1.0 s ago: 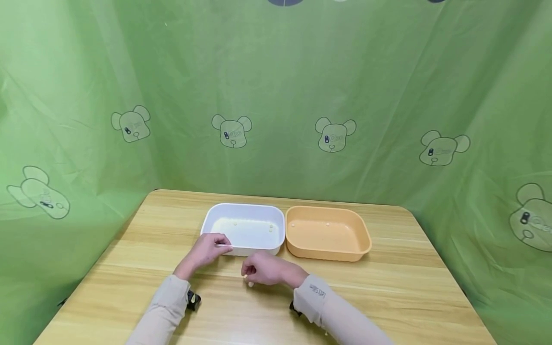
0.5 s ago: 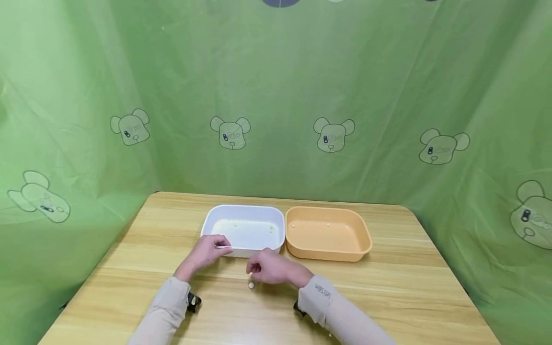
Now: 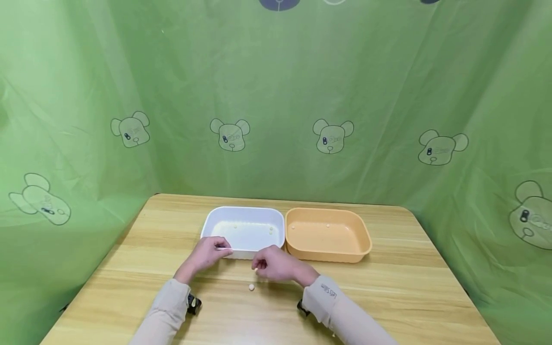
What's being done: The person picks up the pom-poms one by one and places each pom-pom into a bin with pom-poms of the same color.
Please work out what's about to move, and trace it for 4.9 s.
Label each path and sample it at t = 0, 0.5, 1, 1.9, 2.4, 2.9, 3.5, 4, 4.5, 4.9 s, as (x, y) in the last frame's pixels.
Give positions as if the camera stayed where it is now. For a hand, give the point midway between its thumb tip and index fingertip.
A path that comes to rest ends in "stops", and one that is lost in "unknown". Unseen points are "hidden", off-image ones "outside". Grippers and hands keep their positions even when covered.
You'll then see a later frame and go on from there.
small yellow pom-pom: (255, 269) (261, 265) (267, 262) (266, 260) (263, 257) (261, 249) (261, 241) (262, 236) (259, 245) (259, 245)
right hand: (269, 269) (275, 264) (280, 262) (279, 259) (278, 256) (275, 248) (276, 241) (276, 236) (277, 232) (282, 231)

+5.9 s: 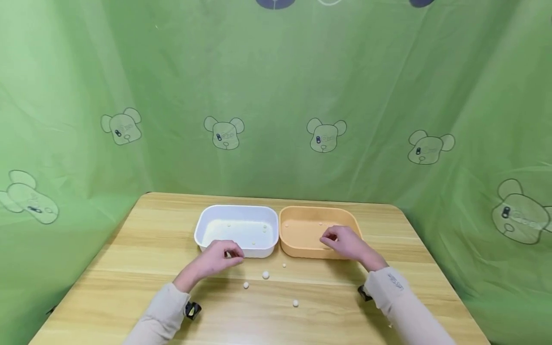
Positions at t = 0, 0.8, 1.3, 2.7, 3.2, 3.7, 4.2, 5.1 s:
medium white pom-pom: (246, 285) (246, 284) (245, 285) (256, 273) (262, 260) (271, 244) (276, 233) (290, 235)
left hand: (258, 258) (262, 286) (261, 286) (271, 275) (279, 263) (286, 246) (291, 235) (306, 235)
right hand: (333, 240) (345, 252) stops

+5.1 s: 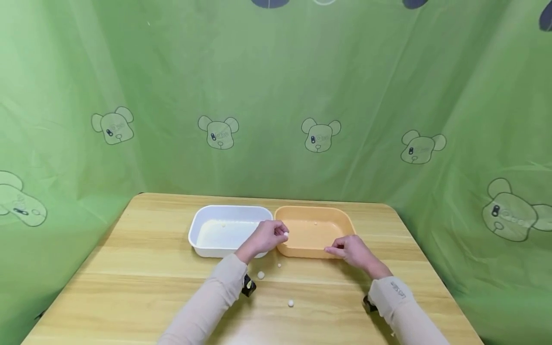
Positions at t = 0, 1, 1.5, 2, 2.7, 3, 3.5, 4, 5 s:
medium white pom-pom: (285, 235) (294, 231) (294, 230) (300, 224) stops
left hand: (301, 235) (307, 232) (307, 230) (305, 230) (287, 253) (278, 260) (269, 262) (268, 264) (270, 269)

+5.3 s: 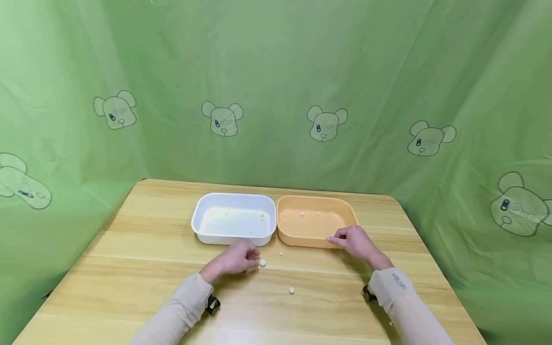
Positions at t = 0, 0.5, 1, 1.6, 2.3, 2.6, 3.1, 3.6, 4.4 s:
large white pom-pom: (262, 263) (263, 263) (265, 266) (271, 267) (280, 259) (283, 257) (285, 255) (284, 251) (286, 246)
left hand: (273, 260) (277, 263) (279, 266) (285, 270) (295, 261) (297, 260) (300, 257) (299, 254) (302, 249)

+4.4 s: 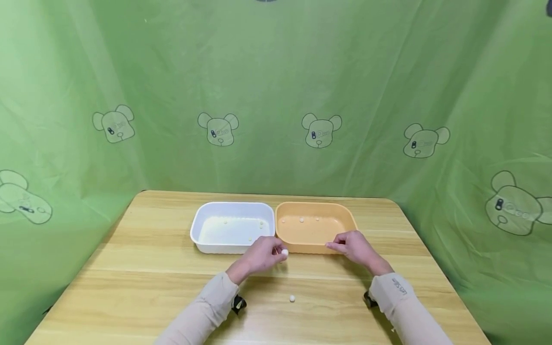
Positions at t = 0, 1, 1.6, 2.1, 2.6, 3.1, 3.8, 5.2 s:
large white pom-pom: (285, 252) (294, 246) (294, 236) (295, 229) hidden hidden hidden hidden
left hand: (300, 254) (310, 248) (310, 238) (310, 231) (301, 227) (294, 254) (293, 262) (296, 272)

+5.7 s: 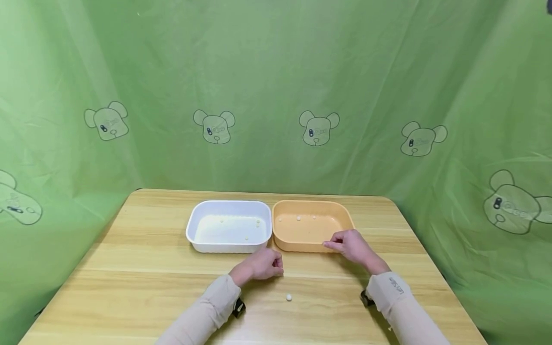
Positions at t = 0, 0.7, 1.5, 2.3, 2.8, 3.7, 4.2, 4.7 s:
small white pom-pom: (282, 271) (286, 267) (288, 264) (288, 262) (287, 262) (287, 263) (287, 258) (286, 247)
left hand: (295, 270) (299, 266) (301, 262) (301, 260) (300, 260) (300, 262) (300, 258) (300, 247)

